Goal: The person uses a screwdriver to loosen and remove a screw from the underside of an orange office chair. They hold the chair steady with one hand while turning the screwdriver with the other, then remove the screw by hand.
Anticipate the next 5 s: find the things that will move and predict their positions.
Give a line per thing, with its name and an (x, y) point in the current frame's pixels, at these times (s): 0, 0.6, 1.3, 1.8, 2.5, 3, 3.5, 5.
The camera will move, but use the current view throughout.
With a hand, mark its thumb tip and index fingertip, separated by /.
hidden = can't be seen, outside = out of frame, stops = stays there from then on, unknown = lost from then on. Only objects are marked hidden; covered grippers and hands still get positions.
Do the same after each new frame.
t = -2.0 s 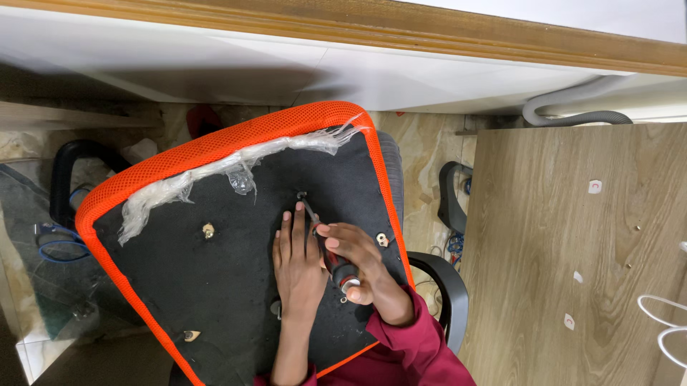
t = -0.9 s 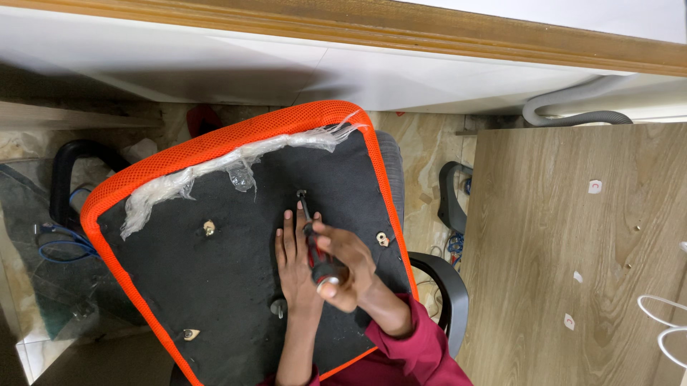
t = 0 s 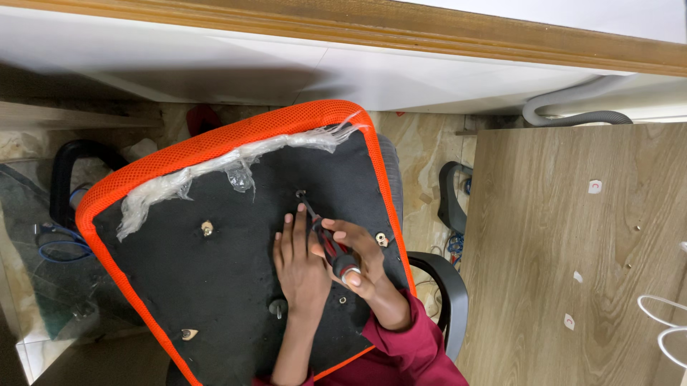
red and black screwdriver: (331, 246) (343, 226) (361, 208) (339, 226) (342, 226) stops
orange chair seat with black underside: (246, 247) (249, 241) (255, 218) (244, 228) stops
small dark screw: (301, 193) (306, 188) (313, 167) (301, 175) stops
left hand: (328, 238)/(312, 224) (321, 223)/(311, 205) (331, 208)/(322, 188) (319, 217)/(311, 199) (319, 220)/(311, 203) stops
right hand: (329, 269)/(341, 247) (338, 230)/(371, 246) (354, 213)/(402, 240) (334, 237)/(349, 213) (329, 234)/(359, 227) (366, 245)/(361, 213) (337, 231)/(366, 230) (335, 238)/(367, 231)

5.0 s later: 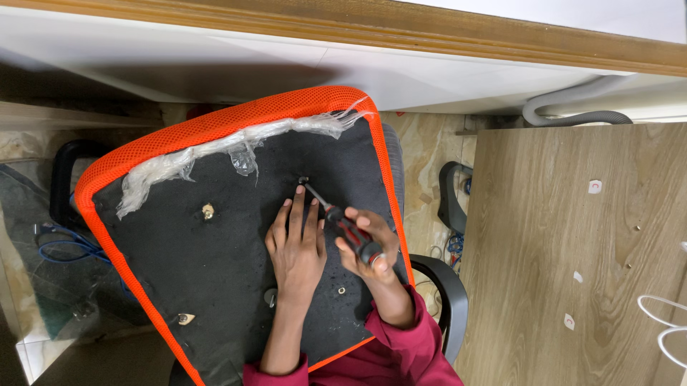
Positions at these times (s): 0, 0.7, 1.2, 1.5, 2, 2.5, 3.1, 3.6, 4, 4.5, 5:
red and black screwdriver: (347, 227) (346, 227) (347, 226) (346, 226) (347, 225) (350, 223) (350, 221) (347, 225) (346, 227) (346, 219) (328, 226)
orange chair seat with black underside: (246, 232) (246, 232) (245, 232) (245, 232) (245, 232) (245, 231) (244, 231) (244, 231) (244, 231) (240, 234) (232, 239)
small dark screw: (304, 180) (304, 180) (303, 180) (303, 180) (303, 180) (303, 180) (302, 180) (302, 180) (302, 180) (295, 182) (284, 185)
left hand: (321, 225)/(314, 204) (321, 224)/(314, 205) (322, 224)/(313, 205) (321, 224)/(313, 205) (321, 225)/(314, 205) (318, 225)/(312, 204) (314, 224)/(308, 207) (314, 225)/(309, 206) (315, 224)/(309, 207) (310, 225)/(305, 209) (300, 228)/(295, 212)
right hand: (337, 239)/(369, 232) (332, 234)/(372, 263) (336, 236)/(380, 262) (339, 241)/(382, 262) (342, 239)/(379, 261) (340, 233)/(387, 259) (341, 231)/(382, 254) (340, 237)/(378, 253) (336, 238)/(373, 259) (346, 243)/(380, 242) (328, 241)/(357, 258)

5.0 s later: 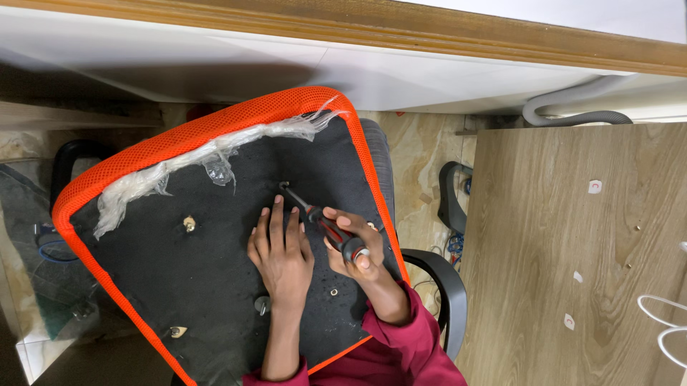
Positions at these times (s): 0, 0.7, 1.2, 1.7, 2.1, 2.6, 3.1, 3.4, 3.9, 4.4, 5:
red and black screwdriver: (327, 226) (318, 230) (304, 236) (285, 244) (288, 242) (287, 241) (285, 240) (287, 244) (292, 239) stops
orange chair seat with black underside: (232, 239) (225, 244) (220, 247) (212, 252) stops
small dark screw: (283, 184) (275, 188) (268, 190) (256, 194) stops
left hand: (300, 227)/(295, 212) (293, 229)/(287, 215) (288, 231)/(280, 217) (290, 234)/(270, 219) (288, 234)/(269, 221) (286, 234)/(268, 224) (288, 235)/(266, 226) (296, 235)/(273, 212) (296, 233)/(273, 210) (297, 235)/(274, 210) (292, 232)/(273, 215)
right hand: (327, 241)/(357, 258) (314, 244)/(351, 262) (295, 247)/(328, 264) (301, 282)/(299, 238) (308, 278)/(301, 234) (303, 275)/(298, 233) (304, 274)/(289, 229) (301, 279)/(296, 233) (307, 275)/(301, 240) (316, 267)/(296, 227) (290, 265)/(304, 260)

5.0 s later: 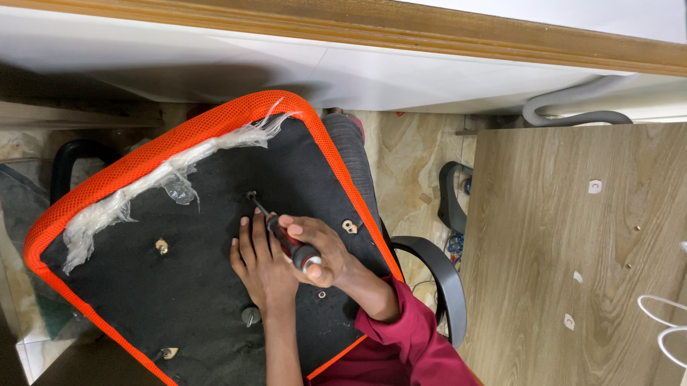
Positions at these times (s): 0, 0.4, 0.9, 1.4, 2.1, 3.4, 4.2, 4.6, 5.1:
right hand: (287, 265)/(301, 260) (306, 271)/(295, 229) (307, 271)/(291, 229) (301, 280)/(295, 233) (298, 283)/(294, 235) (292, 277)/(299, 264) (302, 272)/(288, 232) (300, 275)/(290, 231) (302, 277)/(298, 234)

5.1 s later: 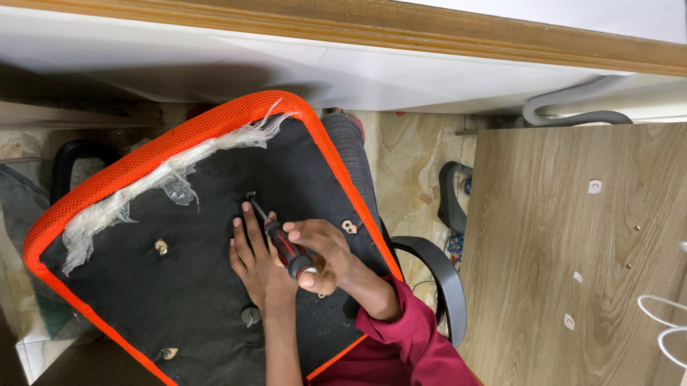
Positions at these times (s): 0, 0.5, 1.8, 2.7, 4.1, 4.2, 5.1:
right hand: (302, 277)/(297, 233) (308, 268)/(295, 230) (293, 270)/(304, 271) (304, 279)/(291, 234) (303, 279)/(303, 236) (305, 274)/(296, 230) (291, 262)/(307, 260)

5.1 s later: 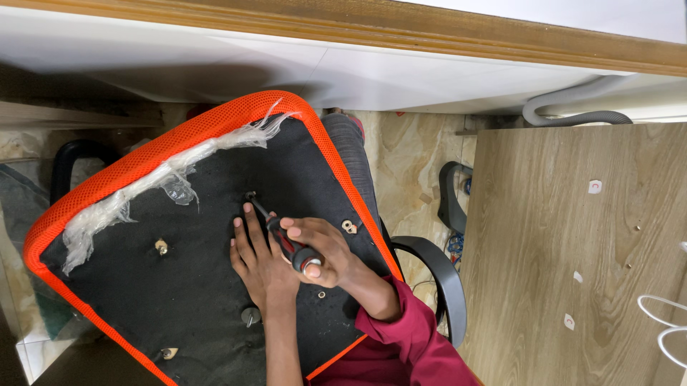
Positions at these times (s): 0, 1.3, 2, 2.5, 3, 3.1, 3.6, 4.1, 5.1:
red and black screwdriver: (287, 239) (287, 239) (284, 242) (287, 240) (286, 241) (288, 239) (288, 240) (287, 239) (306, 236)
orange chair seat with black underside: (208, 253) (208, 253) (208, 253) (209, 253) (209, 253) (209, 253) (208, 253) (209, 253) (220, 244)
small dark screw: (251, 194) (251, 194) (251, 194) (251, 194) (251, 194) (252, 194) (252, 194) (252, 194) (266, 189)
left hand: (293, 235)/(269, 213) (294, 235)/(270, 213) (294, 235)/(271, 214) (291, 234)/(270, 214) (295, 234)/(270, 213) (290, 232)/(269, 213) (293, 234)/(270, 212) (294, 233)/(272, 211) (301, 229)/(283, 213)
right hand: (291, 261)/(307, 259) (288, 260)/(306, 261) (301, 284)/(302, 261) (308, 273)/(301, 234) (300, 277)/(296, 232) (285, 260)/(303, 256) (307, 270)/(292, 230) (310, 273)/(297, 232) (318, 262)/(319, 229)

